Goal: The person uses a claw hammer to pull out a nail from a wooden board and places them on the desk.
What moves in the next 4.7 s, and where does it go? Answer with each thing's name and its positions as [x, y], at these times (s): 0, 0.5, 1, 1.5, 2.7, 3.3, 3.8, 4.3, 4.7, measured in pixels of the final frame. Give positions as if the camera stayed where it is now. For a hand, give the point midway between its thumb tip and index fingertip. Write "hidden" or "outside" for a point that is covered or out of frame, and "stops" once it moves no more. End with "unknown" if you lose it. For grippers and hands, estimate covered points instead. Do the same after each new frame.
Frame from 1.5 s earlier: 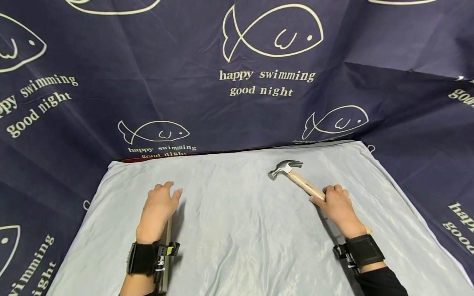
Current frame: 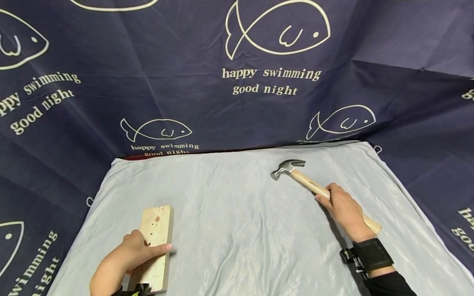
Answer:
claw hammer with wooden handle: [321, 192] [321, 191] [321, 191] [321, 192] [323, 189] [318, 189] [314, 189] [307, 190] [304, 197]
pale wooden board: [152, 248] [155, 248] [165, 237] [186, 224] [225, 211] [230, 209] [237, 207] stops
left hand: [152, 247] [153, 246] [161, 236] [183, 222] [224, 213] [229, 211] [235, 208] [234, 184] [241, 165]

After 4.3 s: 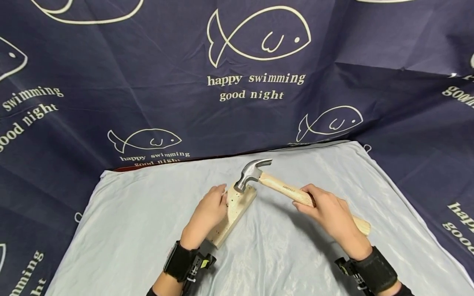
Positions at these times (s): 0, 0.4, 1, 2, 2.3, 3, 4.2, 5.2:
claw hammer with wooden handle: [296, 194] [293, 201] [288, 205] [280, 186] [279, 182] [290, 187] [289, 184] [256, 173]
left hand: [224, 190] [230, 171] [235, 181] [220, 175] [217, 175] [228, 185] [226, 196] [201, 223]
right hand: [294, 201] [288, 206] [281, 209] [284, 203] [282, 201] [317, 173] [313, 166] [255, 142]

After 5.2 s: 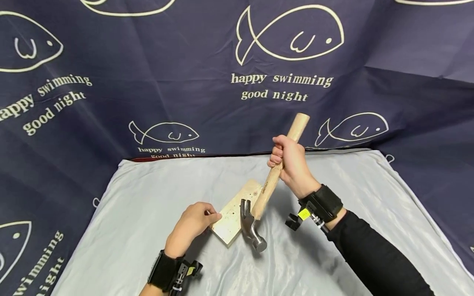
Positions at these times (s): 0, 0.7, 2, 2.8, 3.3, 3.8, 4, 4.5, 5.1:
claw hammer with wooden handle: [275, 175] [251, 172] [247, 166] stops
right hand: [276, 143] [243, 137] [236, 133] [234, 132] [235, 134] stops

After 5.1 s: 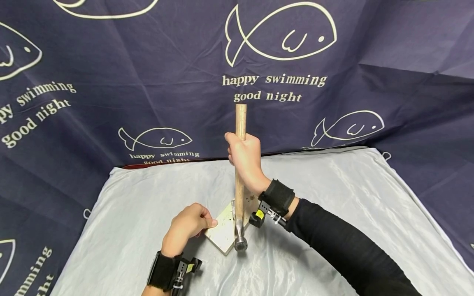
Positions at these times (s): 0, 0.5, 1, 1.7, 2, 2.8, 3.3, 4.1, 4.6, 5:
claw hammer with wooden handle: [240, 173] [243, 175] [244, 176] [247, 178] [247, 180] [259, 185] [268, 190] [275, 195] [278, 198] [284, 200]
left hand: [210, 227] [210, 228] [210, 229] [211, 229] [210, 229] [210, 229] [210, 229] [209, 229] [210, 231] [225, 213]
right hand: [227, 141] [230, 143] [233, 144] [237, 148] [234, 151] [252, 158] [265, 168] [272, 176] [277, 184] [282, 187]

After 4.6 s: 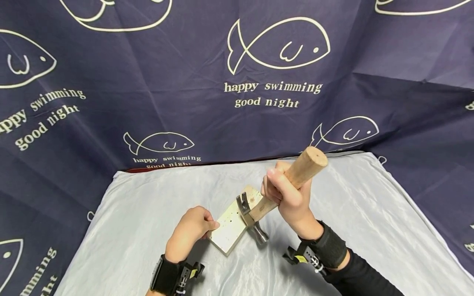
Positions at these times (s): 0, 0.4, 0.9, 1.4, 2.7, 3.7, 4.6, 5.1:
claw hammer with wooden handle: [277, 195] [282, 196] [282, 201] [282, 204] [290, 207] [295, 209] stops
small metal nail: [241, 210] [244, 210] [234, 211] [233, 212] [214, 200] [205, 219] hidden hidden
left hand: [212, 231] [227, 214] [235, 215] [231, 217] [213, 205] [202, 225] [201, 226] [208, 212]
right hand: [276, 181] [280, 184] [280, 191] [280, 194] [291, 184] [298, 187] stops

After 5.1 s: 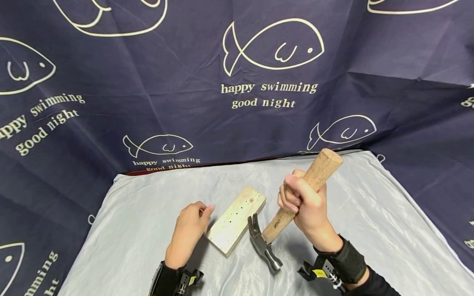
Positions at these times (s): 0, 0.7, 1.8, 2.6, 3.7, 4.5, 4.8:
claw hammer with wooden handle: [290, 210] [284, 208] [267, 210] [260, 212] [255, 214] [247, 215] [242, 215]
left hand: [207, 213] [250, 217] [274, 235] [271, 233] [261, 232] [254, 230] [250, 232]
right hand: [293, 187] [287, 186] [267, 191] [256, 195] [250, 194] [239, 187] [235, 183]

